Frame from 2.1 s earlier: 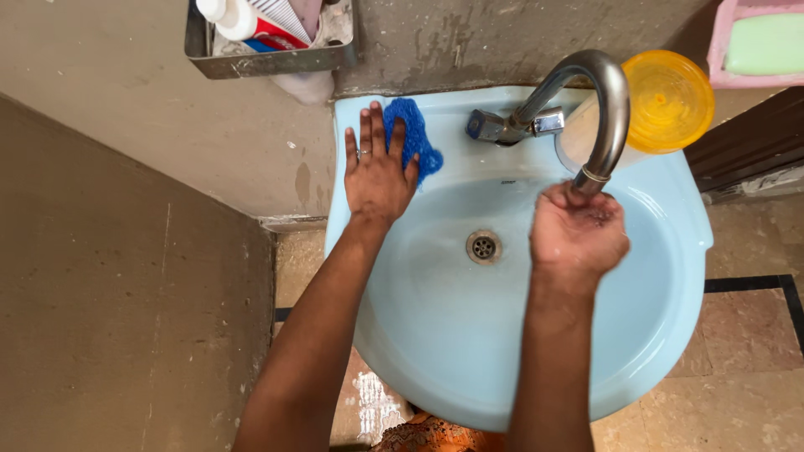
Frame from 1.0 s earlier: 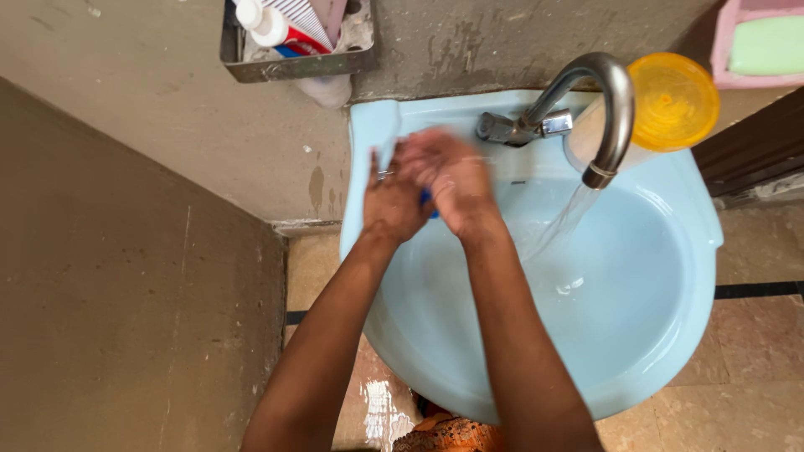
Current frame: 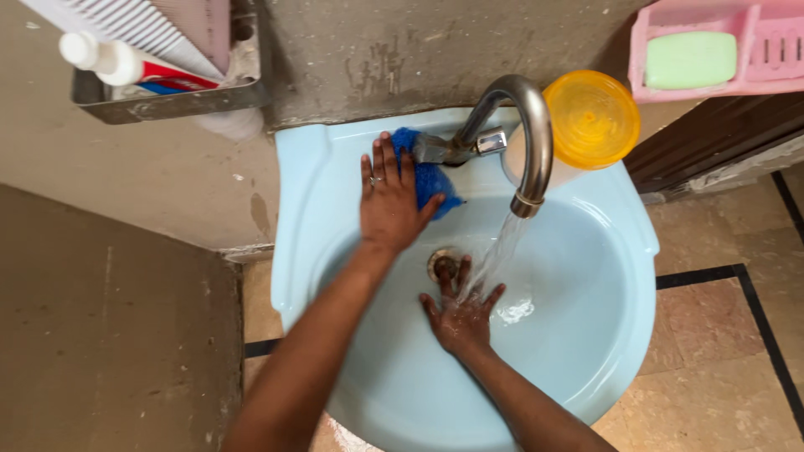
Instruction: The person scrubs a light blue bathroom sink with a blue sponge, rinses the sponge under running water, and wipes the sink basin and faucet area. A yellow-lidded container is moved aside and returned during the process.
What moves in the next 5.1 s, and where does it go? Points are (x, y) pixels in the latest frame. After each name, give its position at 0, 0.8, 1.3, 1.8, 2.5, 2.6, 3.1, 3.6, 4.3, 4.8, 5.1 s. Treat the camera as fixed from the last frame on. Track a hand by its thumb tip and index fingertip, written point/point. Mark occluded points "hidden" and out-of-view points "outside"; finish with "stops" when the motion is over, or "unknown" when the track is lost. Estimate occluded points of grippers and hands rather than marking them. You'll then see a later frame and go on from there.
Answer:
blue scrubbing sponge: (422, 176) (436, 150) (424, 142) (403, 153) (428, 129) (427, 132) (427, 152) (508, 203) (434, 197) (504, 183) (432, 278)
left hand: (436, 193)/(394, 146) (433, 173)/(435, 125) (433, 132)/(404, 142) (396, 171)/(388, 130) (433, 129)/(413, 132) (432, 125)/(411, 135) (418, 185)/(415, 140) (475, 225)/(491, 185) (427, 220)/(423, 174) (483, 207)/(491, 171) (438, 299)/(436, 254)
right hand: (423, 299)/(446, 265) (423, 304)/(446, 270) (421, 298)/(443, 268) (423, 301)/(444, 269) (424, 297)/(446, 265) (423, 298)/(446, 264) (423, 296)/(446, 265) (426, 303)/(448, 265) (446, 304)/(456, 282) (534, 244)/(531, 235) (544, 271)/(543, 246)

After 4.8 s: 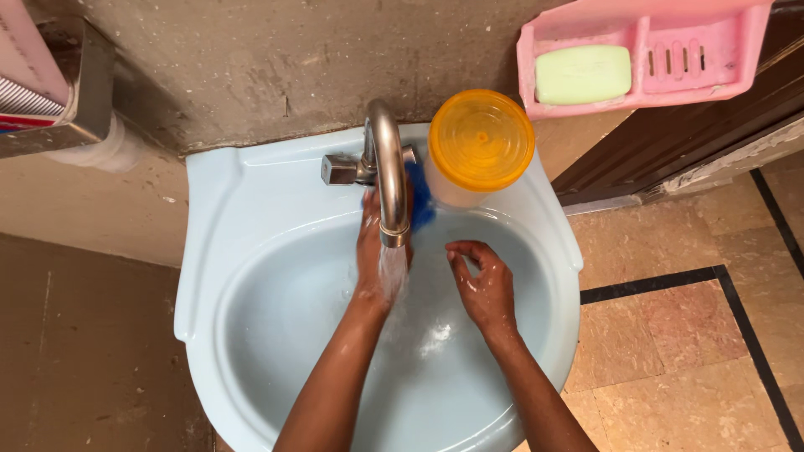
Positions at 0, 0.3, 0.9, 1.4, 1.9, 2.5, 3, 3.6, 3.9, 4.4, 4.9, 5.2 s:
blue scrubbing sponge: (417, 197) (364, 291) (359, 288) (503, 330) (542, 212) (474, 431) (485, 295) (455, 322) (326, 288) (351, 230) (382, 263) (386, 281)
left hand: (398, 222)/(402, 185) (370, 312)/(368, 266) (382, 316)/(370, 281) (497, 358)/(500, 315) (559, 244)/(548, 201) outside/(524, 445) (505, 318)/(494, 277) (446, 347)/(449, 310) (370, 303)/(369, 272) (335, 254)/(368, 231) (407, 301)/(410, 271) (387, 303)/(393, 276)
right hand: (451, 259)/(451, 250) (471, 285)/(470, 258) (501, 314)/(498, 290) (559, 260)/(577, 229) (583, 273)/(576, 233) (546, 226)/(554, 201) (546, 226)/(561, 205) (547, 229)/(564, 208) (545, 233)/(571, 204) (547, 231)/(566, 201) stops

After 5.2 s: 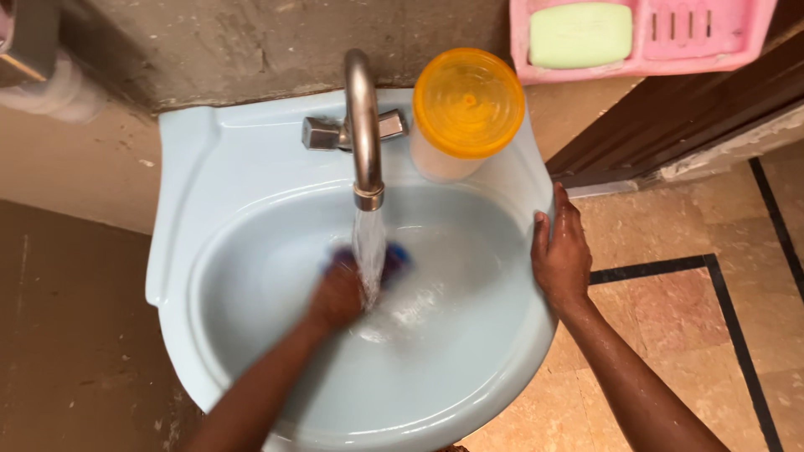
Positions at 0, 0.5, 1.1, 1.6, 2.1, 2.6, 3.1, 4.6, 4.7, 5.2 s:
blue scrubbing sponge: (371, 262) (427, 303) (372, 238) (359, 219) (280, 254) (333, 299) (336, 308) (280, 354) (317, 309) (259, 356)
left hand: (371, 285)/(378, 257) (417, 291)/(426, 275) (239, 317)/(255, 292) (242, 315)/(256, 305) (232, 312)/(248, 285) (230, 313)/(252, 290) (230, 315)/(253, 278) (209, 300)/(193, 245) (213, 301)/(195, 247) (173, 301)/(182, 249)
right hand: (535, 214)/(559, 184) (449, 264)/(474, 213) (388, 223)/(383, 213) (324, 213)/(366, 201) (259, 277)/(281, 237) (328, 323)/(328, 285) (330, 341)/(324, 295) (270, 363)/(286, 348) (320, 323)/(322, 296) (257, 395)/(244, 343)

